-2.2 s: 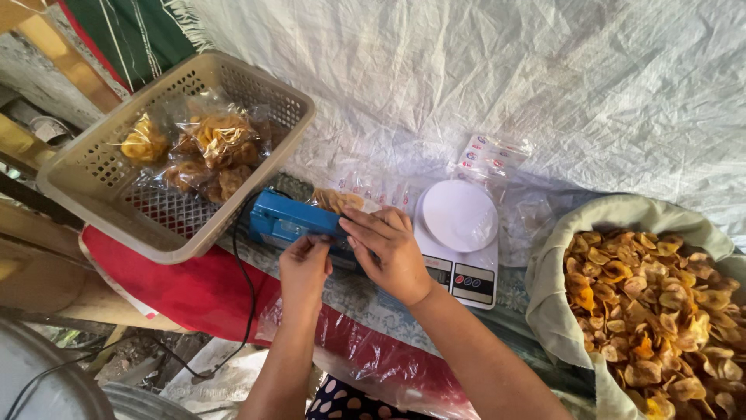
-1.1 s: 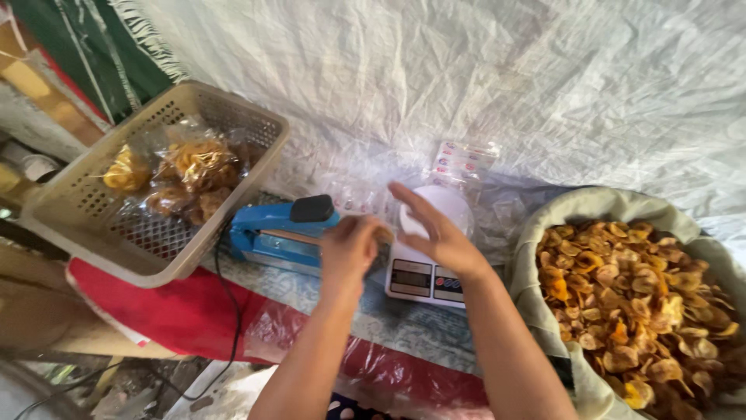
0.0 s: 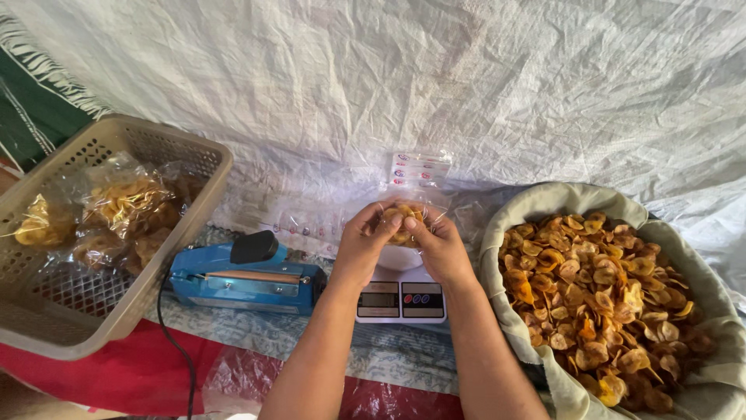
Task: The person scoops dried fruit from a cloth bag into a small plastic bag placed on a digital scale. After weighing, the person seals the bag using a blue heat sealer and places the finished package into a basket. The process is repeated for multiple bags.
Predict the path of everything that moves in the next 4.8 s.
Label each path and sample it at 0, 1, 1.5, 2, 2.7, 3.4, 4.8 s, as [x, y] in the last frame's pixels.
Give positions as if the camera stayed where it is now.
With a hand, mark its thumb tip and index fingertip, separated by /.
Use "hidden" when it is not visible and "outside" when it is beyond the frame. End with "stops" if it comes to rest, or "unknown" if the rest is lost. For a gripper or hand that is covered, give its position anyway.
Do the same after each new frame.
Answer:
clear bag filled with dried fruit: [403, 222] [139, 240] stops
small clear plastic bag: hidden [424, 215] [455, 224] [434, 239] [488, 241] [510, 241] [503, 236]
left hand: [397, 218]/[399, 202] [41, 146]/outside [402, 234]/[401, 218] [425, 234]/[419, 242] [482, 235]/[489, 235] [502, 237]/[504, 231] [496, 250]/[514, 217]
right hand: [409, 221]/[399, 205] [417, 238]/[420, 222] [486, 207]/[481, 182] [442, 246]/[456, 227] [586, 251]/[586, 237] [642, 257]/[637, 247] [616, 227]/[614, 227]

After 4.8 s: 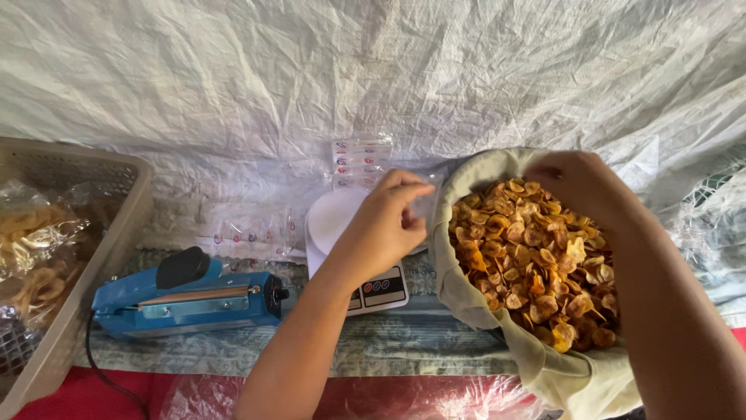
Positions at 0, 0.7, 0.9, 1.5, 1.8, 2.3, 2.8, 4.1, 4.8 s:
small clear plastic bag: [428, 210] [430, 211] [430, 213] [429, 220] [434, 222] [417, 217] [413, 219] [405, 213] [414, 205]
pinch of dried fruit slices: hidden [526, 182] [479, 195] [445, 181] [446, 185] [432, 181] [432, 180] [407, 192] hidden
left hand: [423, 225]/[435, 190] [427, 224]/[438, 189] [435, 224]/[442, 196] [433, 206]/[437, 190] [441, 207]/[442, 191] [422, 192]/[422, 180] [419, 201]/[421, 186] [402, 209]/[404, 177] [400, 209]/[406, 175]
right hand: [533, 182]/[532, 182] [542, 176]/[539, 167] [498, 184]/[493, 179] [447, 197]/[447, 177] [449, 199]/[446, 177] [450, 185]/[439, 167] [445, 185]/[434, 176] [413, 174]/[401, 163] [435, 183]/[435, 176]

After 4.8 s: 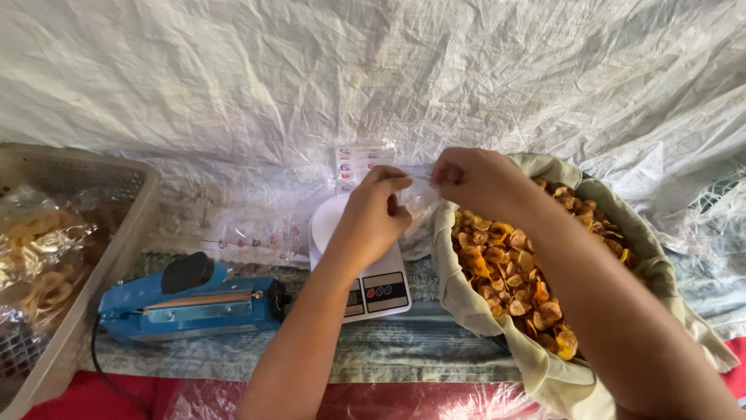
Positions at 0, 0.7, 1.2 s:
small clear plastic bag: [418, 211] [426, 210] [435, 215]
left hand: [404, 215]/[410, 181] [415, 216]/[420, 186] [422, 224]/[429, 194]
right hand: [439, 190]/[439, 183] [548, 196]/[541, 192] [530, 214]/[521, 202]

